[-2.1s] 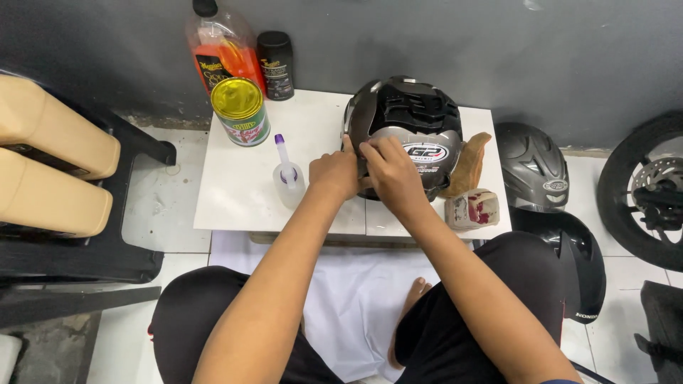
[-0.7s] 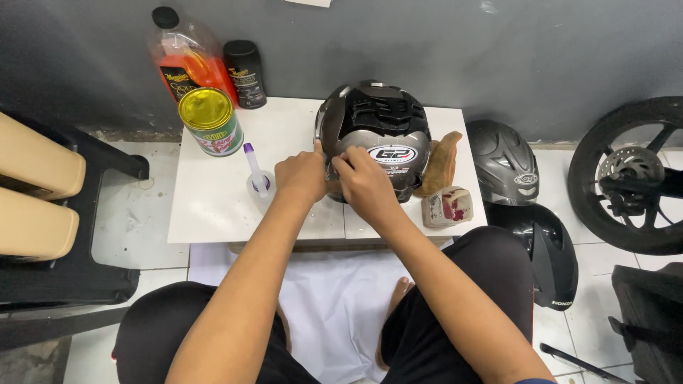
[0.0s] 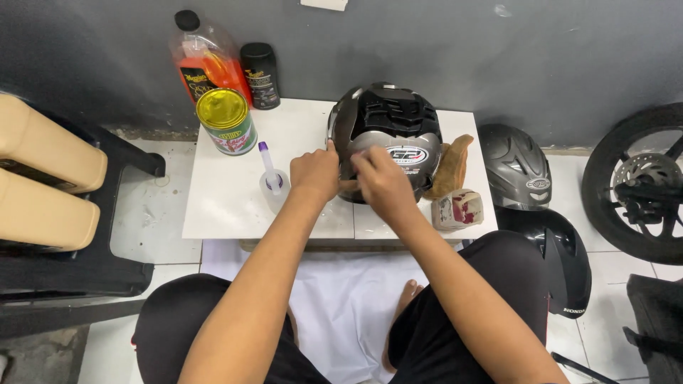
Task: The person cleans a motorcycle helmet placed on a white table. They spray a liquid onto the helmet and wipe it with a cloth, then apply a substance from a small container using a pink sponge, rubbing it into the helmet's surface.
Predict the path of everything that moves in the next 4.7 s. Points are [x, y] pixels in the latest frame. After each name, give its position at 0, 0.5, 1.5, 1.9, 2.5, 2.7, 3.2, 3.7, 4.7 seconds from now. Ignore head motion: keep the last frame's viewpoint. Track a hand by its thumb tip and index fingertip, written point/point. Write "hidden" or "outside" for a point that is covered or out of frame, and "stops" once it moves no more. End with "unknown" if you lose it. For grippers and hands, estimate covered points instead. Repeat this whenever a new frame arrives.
small pink sponge: [360, 156] [367, 154] [384, 150] [387, 170] [385, 180] [382, 179] [365, 186] [369, 185] [377, 181]
left hand: [342, 181]/[328, 143] [339, 179]/[327, 143] [359, 185]/[335, 122] [355, 187]/[365, 104] [379, 147]/[379, 96] [379, 154]/[381, 110] stops
right hand: [360, 167]/[354, 162] [349, 162]/[343, 161] [386, 155]/[383, 152] [387, 178]/[385, 179] [387, 180]/[378, 179] [381, 184]/[377, 182] [366, 194]/[361, 195] [366, 191]/[365, 189] [379, 184]/[376, 184]

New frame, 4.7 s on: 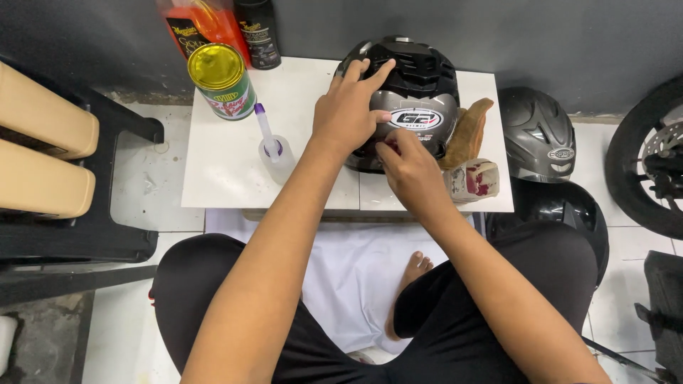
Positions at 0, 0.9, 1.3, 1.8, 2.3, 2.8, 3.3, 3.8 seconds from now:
small pink sponge: [385, 147] [390, 144] [407, 142] [391, 161] [438, 161] [416, 162] [436, 161] [412, 168]
right hand: [387, 150]/[384, 150] [397, 142]/[391, 138] [406, 142]/[404, 136] [396, 162]/[398, 165] [434, 160]/[440, 159] [413, 159]/[415, 158] [433, 160]/[438, 157] [407, 164]/[408, 163]

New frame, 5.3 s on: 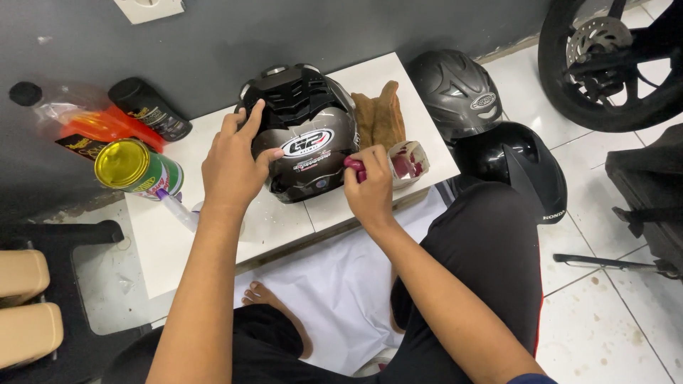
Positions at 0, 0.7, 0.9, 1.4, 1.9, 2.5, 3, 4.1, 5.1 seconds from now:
small pink sponge: [355, 167] [347, 166] [333, 178] [334, 176] [288, 188] [310, 180] [290, 194] [283, 201] [315, 190]
left hand: [281, 150]/[258, 103] [281, 149]/[244, 109] [282, 150]/[245, 110] [284, 147]/[245, 105] [286, 146]/[262, 91] [282, 146]/[262, 98] stops
right hand: [356, 166]/[350, 165] [346, 165]/[345, 159] [327, 179]/[323, 174] [324, 166]/[326, 165] [288, 196]/[282, 188] [310, 178]/[303, 178] [292, 202]/[289, 203] [287, 206]/[283, 208] [313, 192]/[311, 196]

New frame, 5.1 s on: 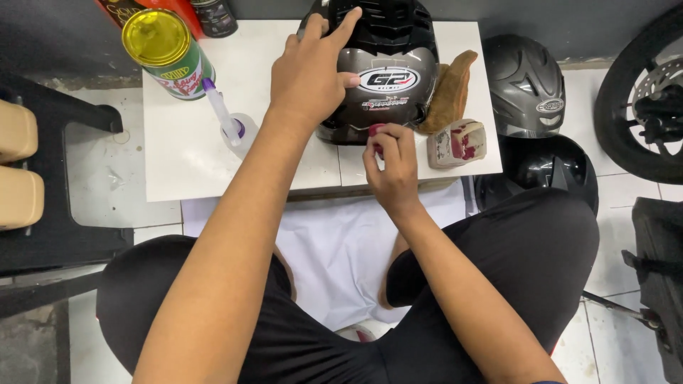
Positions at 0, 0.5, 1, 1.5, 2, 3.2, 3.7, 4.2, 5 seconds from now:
small pink sponge: [378, 137] [374, 151] [413, 141] [403, 149] [416, 142] [418, 140] [418, 140] [420, 137] [412, 140]
right hand: [374, 139]/[373, 142] [371, 153]/[368, 152] [409, 139]/[409, 144] [399, 146]/[401, 147] [411, 140]/[415, 142] [419, 131]/[424, 131] [415, 134]/[419, 133] [421, 129]/[425, 130] [405, 134]/[406, 132]

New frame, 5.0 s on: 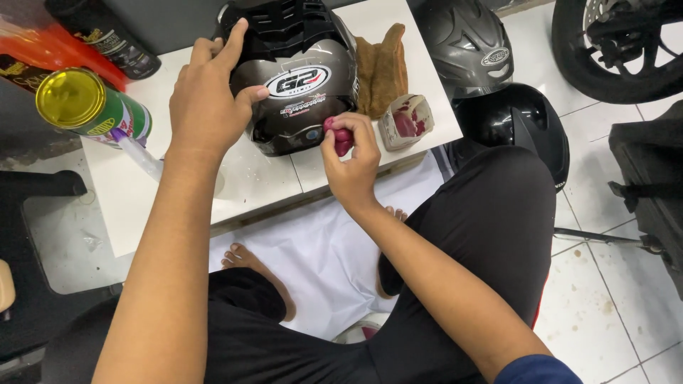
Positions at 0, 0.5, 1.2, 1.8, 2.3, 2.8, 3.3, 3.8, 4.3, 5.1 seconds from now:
small pink sponge: [339, 137] [338, 141] [294, 135] [270, 135] [292, 124] [293, 128] [309, 123] [342, 94] [308, 106] [333, 85]
left hand: [262, 89]/[242, 22] [262, 89]/[242, 23] [264, 90]/[242, 23] [267, 89]/[242, 22] [271, 88]/[243, 22] [269, 88]/[244, 22] [266, 89]/[244, 22] [263, 91]/[243, 24] [269, 90]/[223, 38] [265, 92]/[240, 25]
right hand: [332, 131]/[330, 130] [331, 138]/[327, 137] [295, 145]/[290, 144] [274, 149]/[267, 144] [292, 123]/[283, 123] [287, 125]/[283, 124] [301, 119]/[299, 116] [334, 88]/[332, 80] [298, 99]/[295, 93] [324, 80]/[320, 66]

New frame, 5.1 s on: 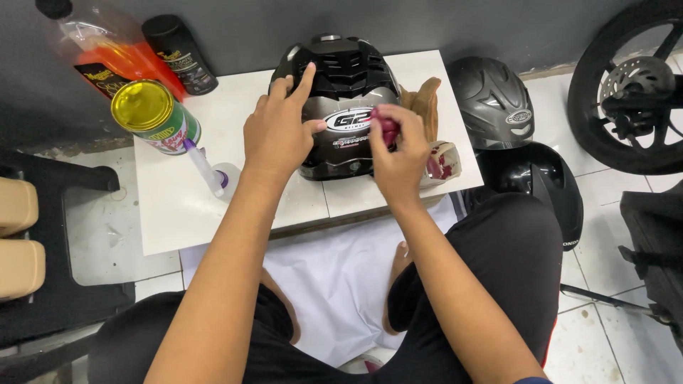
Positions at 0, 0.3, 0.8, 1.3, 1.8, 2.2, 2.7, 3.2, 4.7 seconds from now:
small pink sponge: [385, 127] [362, 136] [383, 118] [350, 131] [379, 126] [378, 134] [334, 153] [357, 126] hidden
left hand: [319, 124]/[310, 66] [321, 124]/[310, 66] [316, 133]/[309, 66] [318, 135]/[309, 69] [318, 133]/[308, 69] [317, 134]/[308, 69] [318, 160]/[310, 66] [316, 167]/[308, 69] [316, 167]/[269, 70]
right hand: [377, 122]/[377, 110] [352, 132]/[349, 123] [377, 112]/[376, 103] [338, 123]/[334, 118] [369, 117]/[369, 114] [369, 127]/[366, 122] [327, 148]/[324, 145] [349, 116]/[346, 116] [307, 120]/[300, 116]

